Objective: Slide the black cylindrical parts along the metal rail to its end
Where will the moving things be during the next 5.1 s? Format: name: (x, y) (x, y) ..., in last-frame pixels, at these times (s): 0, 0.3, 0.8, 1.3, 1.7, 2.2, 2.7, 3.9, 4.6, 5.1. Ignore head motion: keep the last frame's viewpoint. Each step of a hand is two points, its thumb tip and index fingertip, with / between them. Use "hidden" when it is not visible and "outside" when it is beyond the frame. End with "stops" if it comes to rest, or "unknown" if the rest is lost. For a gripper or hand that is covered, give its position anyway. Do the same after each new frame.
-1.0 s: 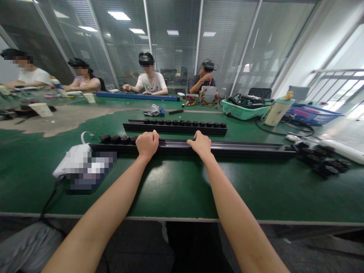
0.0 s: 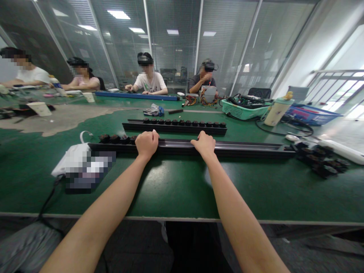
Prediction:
right hand: (194, 142)/(198, 139) (195, 141)/(199, 138) (196, 141)/(200, 139) (196, 142)/(199, 139) (197, 142)/(199, 141) (198, 141)/(201, 141) (198, 142)/(202, 140) (200, 141)/(202, 140) stops

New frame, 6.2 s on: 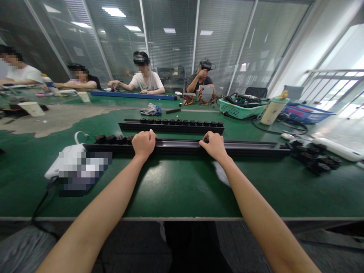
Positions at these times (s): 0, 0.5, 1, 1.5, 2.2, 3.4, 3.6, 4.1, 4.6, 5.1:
black cylindrical part: (206, 140) (207, 140) (208, 140) (208, 140) (210, 139) (213, 140) stops
right hand: (202, 140)/(204, 140) (202, 141)/(205, 140) (203, 141)/(205, 140) (203, 141)/(206, 140) (204, 140)/(208, 140) (207, 140)/(211, 140) stops

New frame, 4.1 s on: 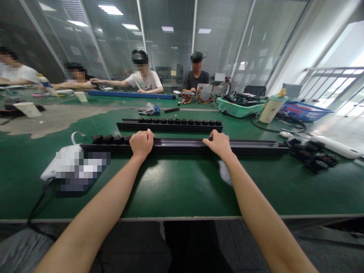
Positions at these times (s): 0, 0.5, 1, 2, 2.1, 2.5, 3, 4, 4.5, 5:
right hand: (205, 139)/(210, 139) (206, 140)/(210, 138) (208, 139)/(212, 138) (209, 139)/(212, 139) (209, 139)/(213, 139) (211, 139)/(215, 139) (210, 140)/(218, 138) (213, 139)/(222, 138) (215, 139)/(225, 138) (217, 139)/(226, 138)

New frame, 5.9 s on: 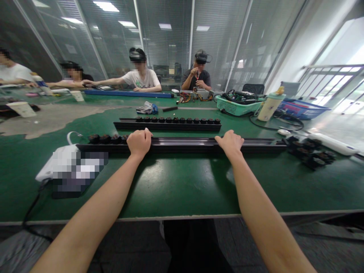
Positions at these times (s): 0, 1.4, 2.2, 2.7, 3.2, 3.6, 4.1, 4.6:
right hand: (219, 138)/(229, 136) (222, 139)/(234, 136) (225, 138)/(235, 137) (225, 139)/(237, 136) (227, 140)/(230, 138) stops

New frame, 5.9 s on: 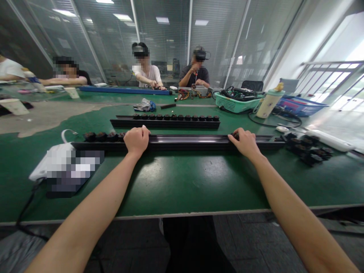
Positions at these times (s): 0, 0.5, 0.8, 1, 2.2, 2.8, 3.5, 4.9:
black cylindrical part: (236, 136) (237, 136) (237, 136) (238, 136) (244, 136) (247, 136) (249, 136) (254, 136)
right hand: (229, 136)/(232, 136) (230, 134)/(234, 136) (231, 135)/(235, 135) (232, 135)/(235, 135) (240, 135)/(244, 135) (242, 136)/(247, 135) (242, 137)/(250, 137) (250, 136)/(260, 136)

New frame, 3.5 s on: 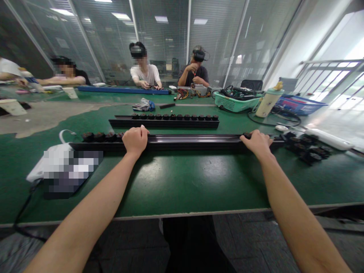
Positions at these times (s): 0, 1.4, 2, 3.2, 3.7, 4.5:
black cylindrical part: (248, 136) (253, 136) (254, 136) (256, 137) (258, 136) (262, 136)
right hand: (241, 136)/(250, 136) (250, 136)/(259, 135) (249, 136)/(259, 135) (253, 136)/(263, 136) (255, 136)/(265, 136) (258, 136)/(267, 136)

